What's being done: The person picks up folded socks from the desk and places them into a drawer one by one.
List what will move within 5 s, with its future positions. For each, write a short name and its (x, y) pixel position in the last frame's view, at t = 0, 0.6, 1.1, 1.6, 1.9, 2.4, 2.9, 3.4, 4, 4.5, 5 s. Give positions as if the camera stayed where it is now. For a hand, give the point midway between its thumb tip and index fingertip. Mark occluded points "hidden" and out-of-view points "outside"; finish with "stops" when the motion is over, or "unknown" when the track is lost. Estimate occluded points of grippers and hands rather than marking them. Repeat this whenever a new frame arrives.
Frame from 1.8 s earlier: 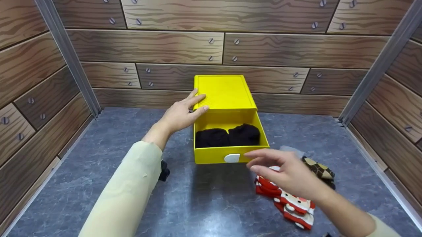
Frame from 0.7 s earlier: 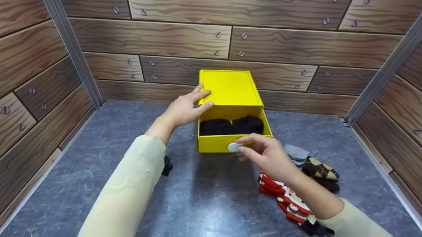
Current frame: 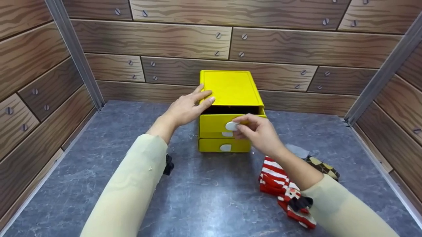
yellow drawer with white handle: (229, 122) (228, 114) stops
yellow drawer with white handle: (226, 135) (226, 135) (226, 135) (226, 135) (226, 135) (226, 135) (228, 131) (228, 132) (229, 144) (229, 154) (229, 163)
right hand: (240, 128) (238, 118) (238, 117) (239, 119) (244, 126) (240, 137) (238, 137) (237, 138) (238, 152) (239, 164) (239, 174)

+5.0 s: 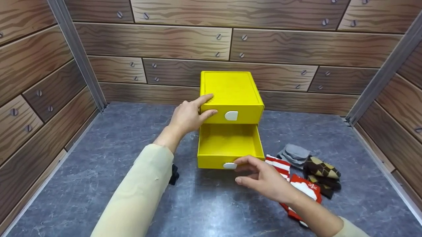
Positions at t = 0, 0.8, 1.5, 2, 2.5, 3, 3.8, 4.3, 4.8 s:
brown argyle socks: (322, 174) (322, 174) (322, 174) (322, 174) (319, 173) (320, 173) (333, 165) (318, 146) (261, 136)
right hand: (240, 173) (243, 177) (321, 143) (331, 156) (327, 167) (327, 167) (346, 163) (331, 144) (271, 134)

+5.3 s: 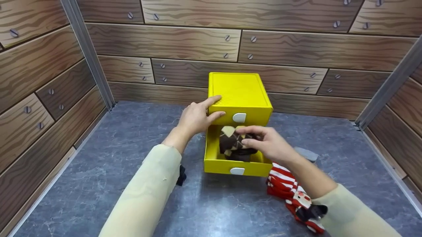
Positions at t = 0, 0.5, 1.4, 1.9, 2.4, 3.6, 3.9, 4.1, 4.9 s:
brown argyle socks: (237, 143) (227, 149) stops
gray folded socks: (307, 155) (307, 155) (307, 155) (307, 155) (307, 155) (301, 162) (301, 161) (304, 158) (308, 140)
right hand: (245, 139) (233, 150) (237, 150) (287, 135) (320, 141) (307, 163) (308, 162) (311, 158) (311, 144)

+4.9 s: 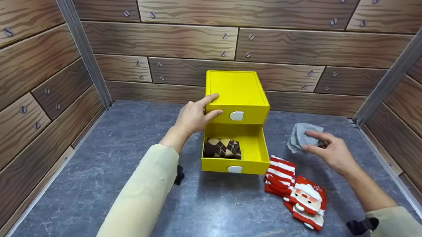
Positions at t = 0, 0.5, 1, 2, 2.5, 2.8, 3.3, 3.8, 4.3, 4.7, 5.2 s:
gray folded socks: (304, 138) (288, 134) (261, 136) (249, 146) stops
right hand: (308, 142) (293, 140) (267, 142) (253, 152) (254, 152) (259, 149) (256, 152) (258, 149) (269, 144) (263, 160) (246, 175)

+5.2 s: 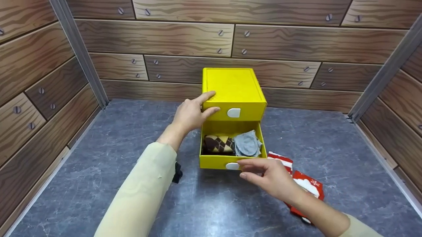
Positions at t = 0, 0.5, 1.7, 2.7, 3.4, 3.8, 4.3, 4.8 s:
yellow drawer with white handle: (232, 163) (232, 161) (231, 132) stops
yellow drawer with white handle: hidden hidden (228, 143) (228, 143) (228, 143) (228, 142) (228, 144) (229, 157)
right hand: (244, 171) (239, 167) (236, 141) (236, 138) (240, 149) (238, 150) (236, 152) (238, 166)

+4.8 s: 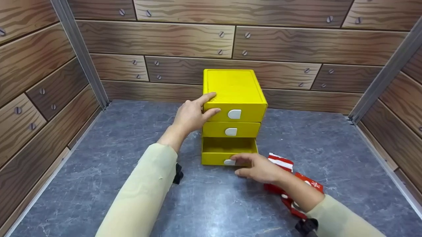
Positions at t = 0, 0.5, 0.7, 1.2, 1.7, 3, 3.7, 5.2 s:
yellow drawer with white handle: (229, 159) (231, 172) (231, 177) (233, 184) stops
red and white striped socks: (280, 167) (280, 167) (280, 167) (280, 167) (280, 167) (280, 167) (284, 172) (292, 156)
right hand: (238, 168) (240, 181) (240, 187) (242, 194) (244, 198) (287, 163) (281, 171) (286, 149)

